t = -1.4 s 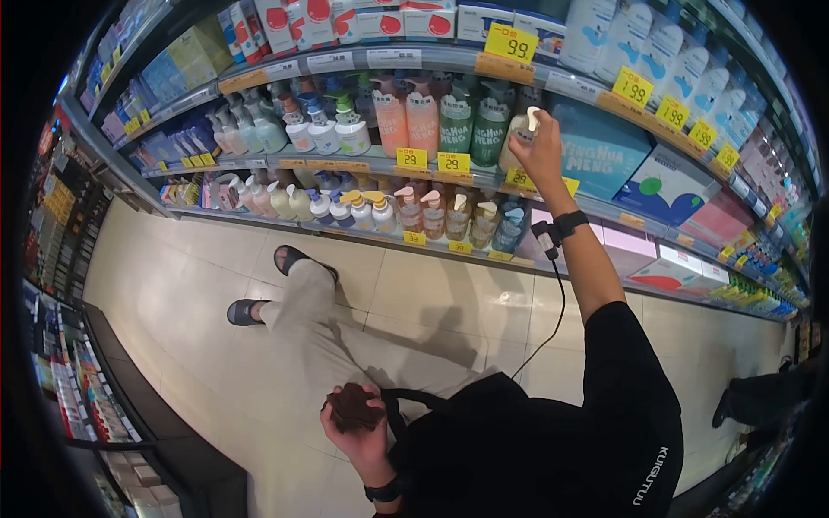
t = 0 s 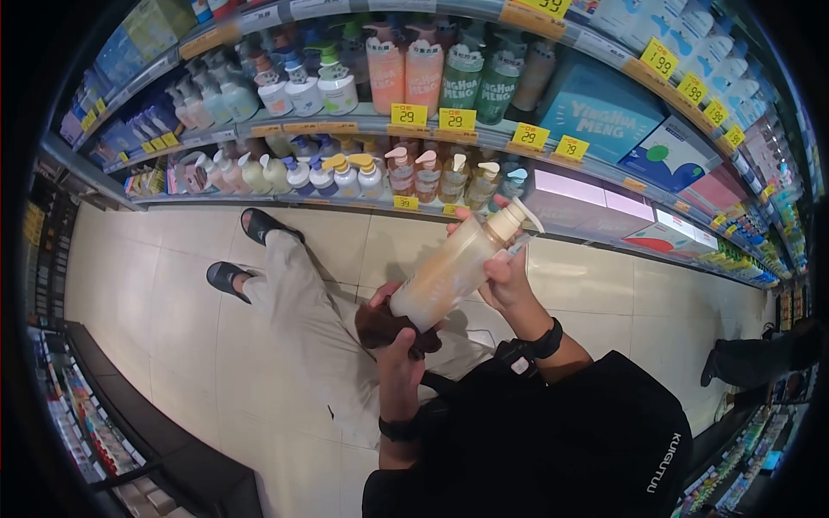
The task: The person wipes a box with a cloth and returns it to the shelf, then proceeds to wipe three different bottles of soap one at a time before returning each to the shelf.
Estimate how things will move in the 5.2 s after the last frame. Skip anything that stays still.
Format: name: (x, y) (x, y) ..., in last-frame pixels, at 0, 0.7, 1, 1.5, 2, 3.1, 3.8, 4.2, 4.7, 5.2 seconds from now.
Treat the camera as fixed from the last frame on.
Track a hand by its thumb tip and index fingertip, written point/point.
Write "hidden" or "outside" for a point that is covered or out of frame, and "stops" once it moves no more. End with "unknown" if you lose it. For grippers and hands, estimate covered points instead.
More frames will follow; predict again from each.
brown cloth: (386, 328) (392, 332) (423, 328) (402, 330) (392, 328) (389, 344) (396, 345) stops
peach soap bottle with cream pump: (456, 268) (427, 269) (452, 283) (429, 316) (409, 307) (399, 321) (382, 321) stops
left hand: (408, 326)/(387, 287) (426, 319)/(408, 305) (453, 327)/(443, 309) (407, 318)/(421, 301) (402, 323)/(403, 301) (386, 353)/(406, 314) (389, 341)/(402, 312) stops
right hand: (485, 264)/(490, 198) (431, 270)/(421, 236) (444, 302)/(420, 274) (418, 317)/(412, 279) (436, 343)/(425, 287) (440, 333)/(435, 314) (435, 336)/(429, 303) (432, 343)/(429, 301) (438, 336)/(435, 299) (434, 332)/(434, 300)

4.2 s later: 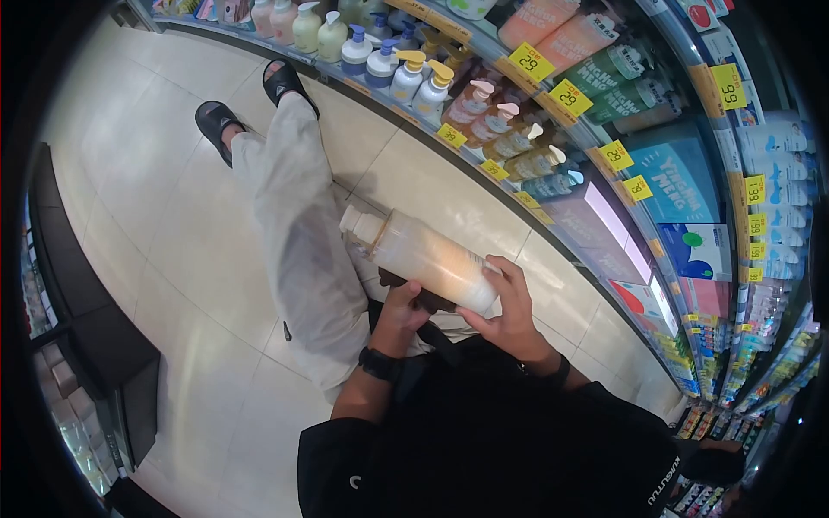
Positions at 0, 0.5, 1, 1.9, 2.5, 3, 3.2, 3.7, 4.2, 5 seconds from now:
brown cloth: (412, 290) (412, 289) (410, 286) (408, 285) (416, 273) (404, 265) (420, 285) (387, 271) (395, 273) (415, 270)
peach soap bottle with cream pump: (426, 260) (428, 259) (425, 256) (422, 253) (435, 240) (466, 238) (454, 234) (470, 238) (480, 233) (668, 155)
left hand: (413, 285)/(433, 255) (410, 275)/(432, 252) (410, 276)/(429, 250) (418, 277)/(431, 251) (453, 289)/(449, 258) (391, 249)/(420, 235) (381, 249)/(425, 232) (387, 272)/(406, 235) (426, 274)/(417, 242) (446, 267)/(439, 250)
right hand: (462, 306)/(486, 262) (473, 302)/(491, 262) (473, 297)/(491, 263) (460, 308)/(485, 258) (428, 271)/(443, 212) (477, 225)/(496, 193) (461, 245)/(500, 197) (546, 233)/(505, 181) (524, 196)/(507, 184) (673, 158)/(708, 151)

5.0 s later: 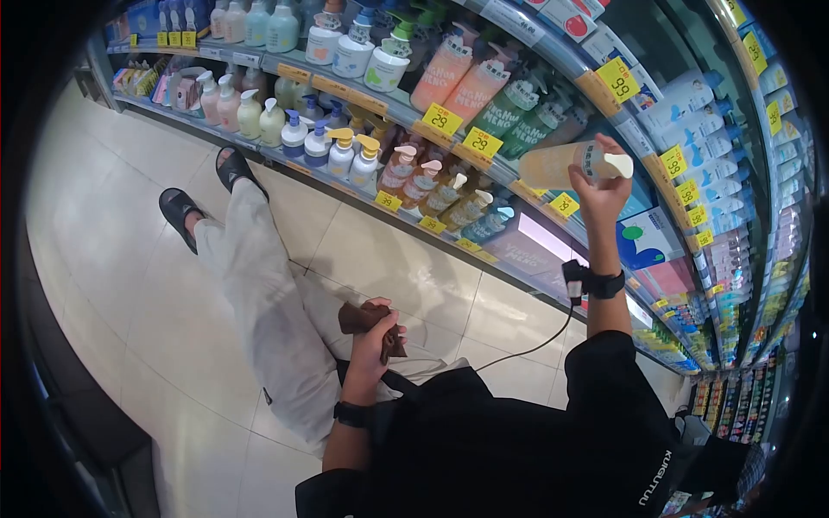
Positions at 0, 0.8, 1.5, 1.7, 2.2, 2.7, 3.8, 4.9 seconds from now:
brown cloth: (369, 324) (365, 323) (367, 321) (366, 320) (362, 320) (357, 316) (345, 311) (340, 329)
peach soap bottle with cream pump: (567, 166) (561, 145) (555, 148) stops
blue and white soap bottle with blue pump: (317, 146) (317, 146) (317, 146) (317, 146) (317, 146) (317, 146) (293, 172) (366, 296)
left hand: (395, 316)/(387, 303) (380, 309)/(373, 299) (372, 304)/(368, 296) (372, 304)/(368, 294) (367, 306)/(363, 296) (364, 301)/(360, 292) (334, 300)/(340, 284) (317, 314)/(335, 286)
right hand: (569, 167)/(601, 148) (562, 139)/(586, 127) (559, 142)/(587, 124) (565, 141)/(587, 121) (553, 159)/(569, 141) (350, 185)/(350, 171) (329, 163)/(315, 156) (354, 322)/(359, 270)

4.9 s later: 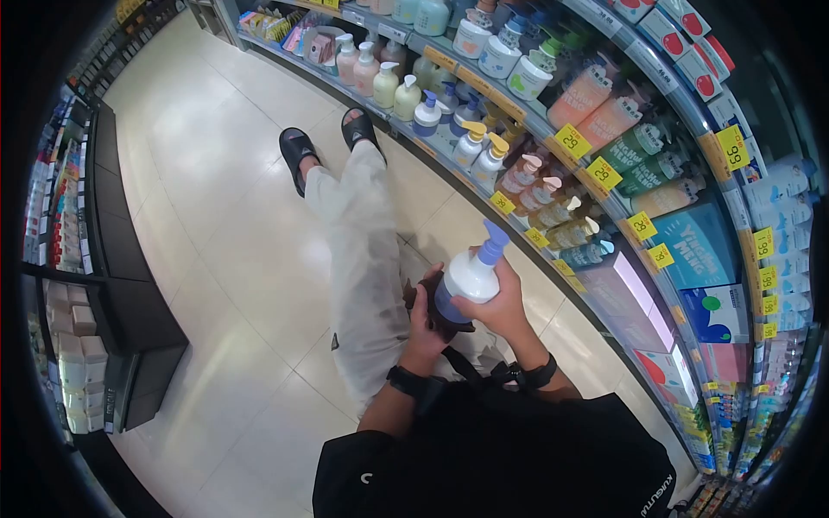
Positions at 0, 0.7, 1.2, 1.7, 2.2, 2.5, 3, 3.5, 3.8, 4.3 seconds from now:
blue and white soap bottle with blue pump: (468, 282) (447, 277) (467, 304) (478, 309) stops
left hand: (418, 283)/(442, 264) (414, 279)/(457, 273) (405, 280)/(436, 258) (445, 287)/(450, 278) (439, 284)/(448, 277) stops
right hand: (454, 300)/(473, 256) (442, 305)/(460, 246) (467, 331)/(463, 268) (485, 302)/(492, 267) (478, 327)/(491, 284) (496, 309)/(491, 287) (495, 319)/(491, 289) (503, 315)/(487, 291) (479, 340)/(495, 289) (476, 332)/(495, 289)

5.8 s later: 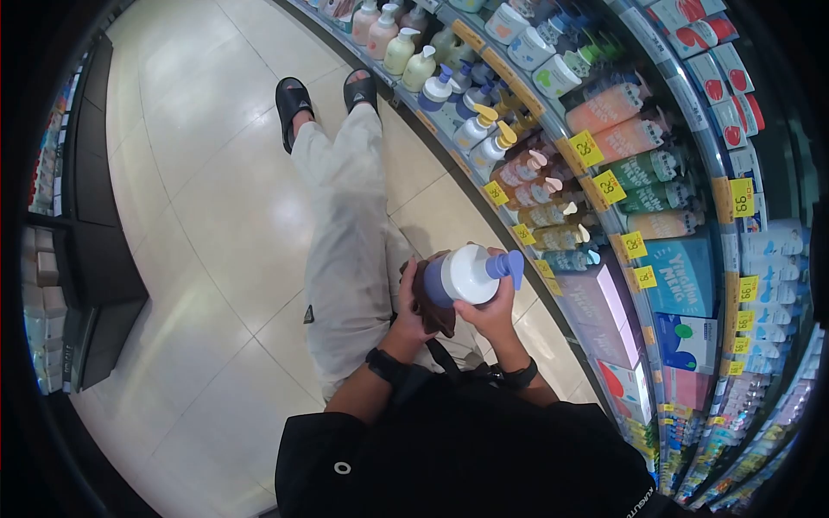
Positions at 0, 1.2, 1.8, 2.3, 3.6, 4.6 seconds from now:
brown cloth: (430, 306) (431, 292) (434, 288) (433, 275) (423, 278) (422, 274)
blue and white soap bottle with blue pump: (464, 276) (481, 274) (484, 283) (478, 293) (464, 283) (476, 273)
left hand: (414, 259)/(449, 255) (432, 263)/(462, 255) (417, 259)/(452, 243) (430, 262)/(457, 246) (428, 277)/(449, 258) (460, 292)/(450, 251)
right hand: (452, 304)/(489, 250) (516, 256)/(509, 248) (514, 256)/(497, 250) (503, 280)/(499, 267) (478, 274)/(477, 259) (500, 255)/(495, 245)

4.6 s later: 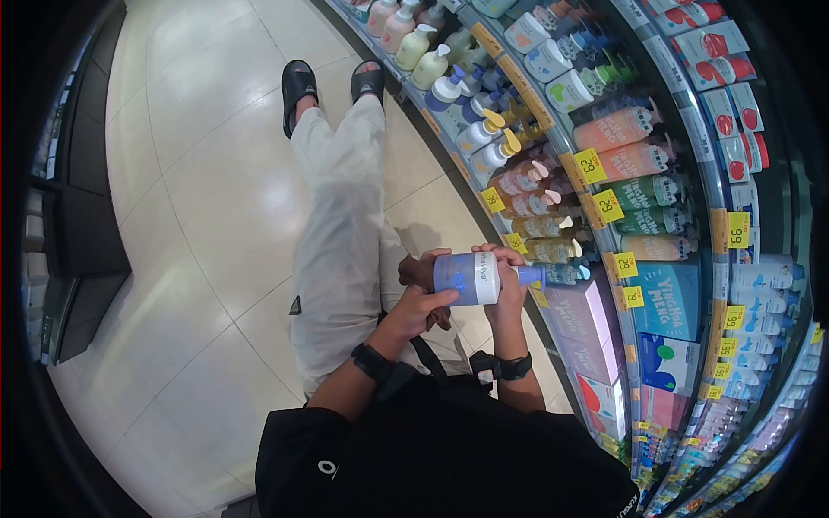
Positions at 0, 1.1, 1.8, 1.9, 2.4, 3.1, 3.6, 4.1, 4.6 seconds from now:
brown cloth: (418, 275) (426, 277) (427, 278) (427, 278) (419, 277) (416, 265) (417, 284) (430, 285) (433, 305)
blue and white soap bottle with blue pump: (473, 278) (476, 277) (476, 276) (478, 274) (461, 285) (449, 283) (445, 286) (450, 275) (460, 273)
left hand: (456, 296)/(448, 254) (459, 298)/(452, 259) (462, 295)/(451, 260) (466, 295)/(453, 258) (408, 249)/(432, 248) (409, 249)/(442, 253) (414, 254)/(445, 258) (421, 256)/(443, 252) (421, 253)/(451, 252)
right hand: (499, 263)/(495, 252) (505, 261)/(497, 254) (501, 259)/(488, 252) (501, 258)/(486, 252) (487, 264)/(481, 259) (470, 264)/(465, 253) (429, 256)/(436, 250) (446, 258)/(449, 250) (481, 254)/(473, 243)

